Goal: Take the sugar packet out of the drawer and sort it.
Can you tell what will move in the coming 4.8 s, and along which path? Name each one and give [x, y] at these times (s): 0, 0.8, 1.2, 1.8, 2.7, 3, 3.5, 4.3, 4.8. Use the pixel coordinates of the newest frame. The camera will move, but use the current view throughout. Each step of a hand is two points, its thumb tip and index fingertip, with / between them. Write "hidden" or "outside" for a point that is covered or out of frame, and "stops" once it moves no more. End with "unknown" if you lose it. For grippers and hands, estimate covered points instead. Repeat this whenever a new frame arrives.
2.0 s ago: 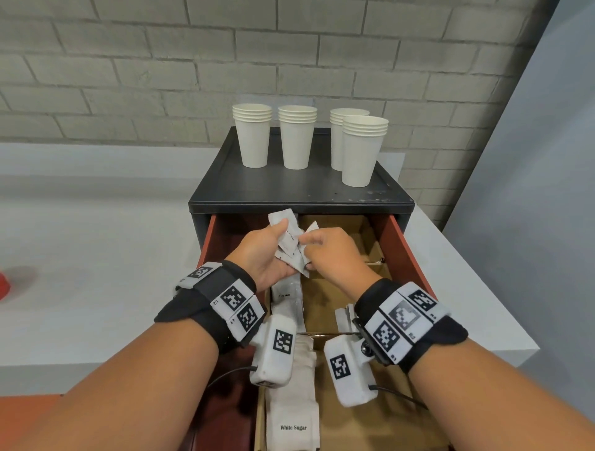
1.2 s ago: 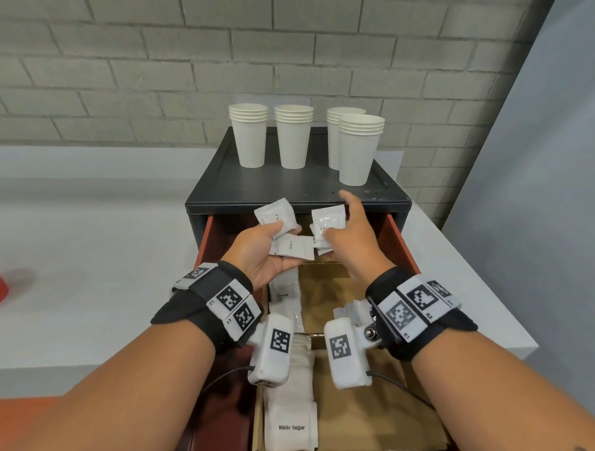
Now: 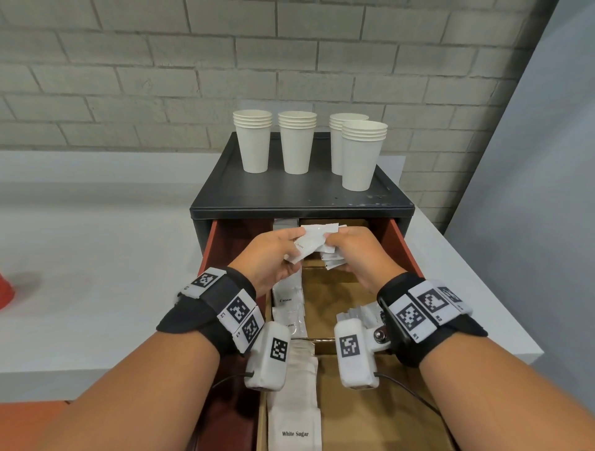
bunch of white packets: [319, 243] [320, 254] [305, 240] [308, 241] [294, 307] [294, 312] [287, 302] [285, 301] [291, 315]
bunch of white packets: [361, 314] [361, 314] [361, 314] [361, 314] [361, 314] [361, 314] [361, 314] [361, 314] [342, 334]
left hand: [297, 252]/[308, 233] [321, 266]/[329, 239] [290, 243]/[290, 224] [298, 250]/[301, 230] [285, 247]/[273, 252] [290, 254]/[273, 261] stops
right hand: [322, 235]/[322, 236] [313, 232]/[308, 245] [317, 247]/[318, 209] [320, 238]/[319, 225] [296, 328]/[296, 312] [287, 317]/[302, 306] [282, 323]/[300, 291] [280, 312]/[283, 307] [354, 323]/[350, 309]

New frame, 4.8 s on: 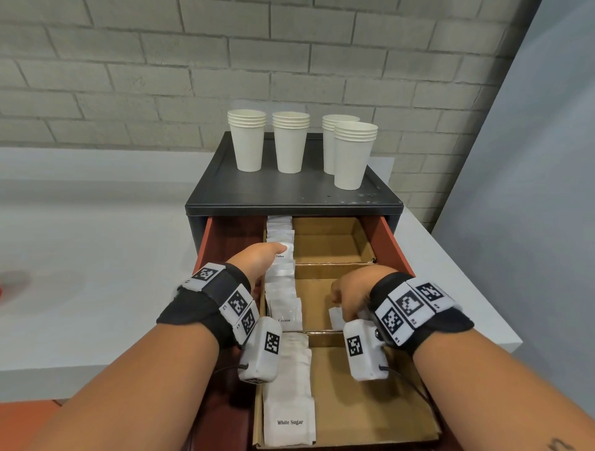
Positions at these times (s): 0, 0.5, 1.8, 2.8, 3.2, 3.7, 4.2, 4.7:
bunch of white packets: [337, 317] [334, 297] [296, 247] [311, 238] [308, 236] [302, 242] [298, 238] [303, 232]
left hand: [283, 248]/[265, 255] [280, 243]/[270, 242] [306, 257]/[304, 230] [305, 256]/[300, 224] [299, 248]/[301, 233] [292, 238]/[304, 230] [288, 248]/[295, 218] [301, 245]/[294, 223]
right hand: [346, 316]/[342, 304] [351, 306]/[350, 303] [290, 252]/[295, 224] [342, 204]/[340, 211] [342, 214]/[336, 203] [283, 243]/[298, 240] [329, 220]/[323, 221] [313, 222]/[307, 222]

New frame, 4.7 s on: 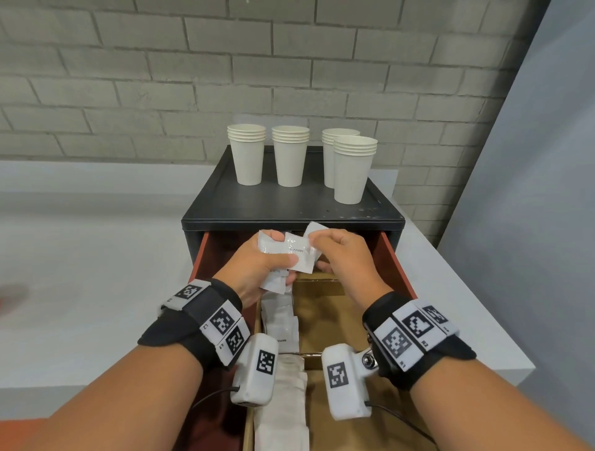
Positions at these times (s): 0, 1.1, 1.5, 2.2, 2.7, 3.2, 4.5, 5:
bunch of white packets: [290, 255] [289, 277] [295, 269] [286, 259] [293, 264] [306, 259] [301, 267] [291, 265]
left hand: [297, 262]/[290, 239] [294, 245]/[300, 252] [280, 260]/[280, 244] [273, 260]/[275, 248] [266, 257]/[263, 229] [291, 253]/[286, 254] [296, 273]/[312, 268] [288, 280]/[298, 266]
right hand: [311, 238]/[304, 238] [299, 235]/[297, 244] [310, 260]/[297, 234] [290, 249]/[290, 259] [321, 253]/[318, 259] [308, 244]/[307, 236] [306, 246]/[300, 242] [299, 258]/[296, 234]

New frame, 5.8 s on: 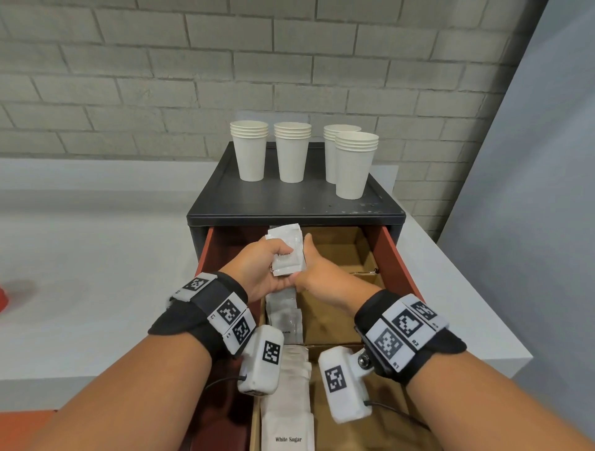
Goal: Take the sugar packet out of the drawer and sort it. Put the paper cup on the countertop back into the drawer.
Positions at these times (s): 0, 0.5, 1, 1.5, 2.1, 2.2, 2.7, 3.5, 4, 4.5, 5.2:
bunch of white packets: [286, 249] [300, 272] [289, 307] [282, 302] [280, 308] [280, 309] [280, 308] [282, 320] hidden hidden hidden
stack of white paper cups: [354, 165] [354, 165] [354, 165] [354, 165] [354, 165] [354, 165] [354, 165] [354, 165] [354, 165] [347, 167] [303, 138]
left hand: [291, 251]/[295, 239] [299, 272]/[309, 268] [276, 260]/[275, 266] [281, 253]/[274, 267] [283, 255]/[271, 270] [283, 256]/[269, 272] [286, 256]/[269, 274] [280, 250]/[277, 265] [289, 190]/[290, 197] [342, 153]/[322, 150] [323, 126]/[317, 122]
right hand: [286, 277]/[311, 227] [289, 279]/[298, 253] [281, 328]/[284, 290] [269, 318]/[288, 285] [282, 337]/[274, 320] [280, 339]/[273, 322] [262, 339]/[270, 291] [316, 273]/[308, 270] [351, 183]/[346, 174] [337, 172]/[357, 157] [334, 157]/[342, 143]

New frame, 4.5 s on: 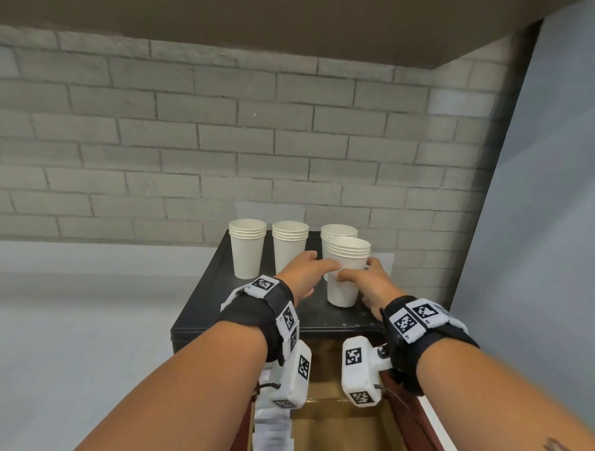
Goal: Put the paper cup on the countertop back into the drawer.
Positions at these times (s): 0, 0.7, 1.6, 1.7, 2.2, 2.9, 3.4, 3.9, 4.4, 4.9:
stack of white paper cups: [346, 272] [301, 246] [307, 252] [299, 256] [211, 324] [187, 339] [204, 371] [220, 418] stops
stack of white paper cups: [335, 247] [338, 252] [339, 259] [341, 258] [251, 442] [201, 421] [174, 439] stops
left hand: [341, 263]/[320, 254] [321, 234]/[315, 229] [328, 237]/[329, 236] [314, 243]/[320, 235] [225, 309]/[241, 287] [197, 335]/[206, 297] [220, 395]/[233, 323] [181, 359]/[194, 338] [183, 360]/[200, 356] [193, 353]/[213, 370]
right hand: [335, 277]/[355, 259] [332, 257]/[339, 241] [327, 264]/[315, 249] [333, 259]/[321, 244] [250, 386]/[244, 377] [222, 387]/[230, 374] [261, 370]/[254, 370] [211, 442]/[201, 385] outside/[228, 380] outside/[234, 378]

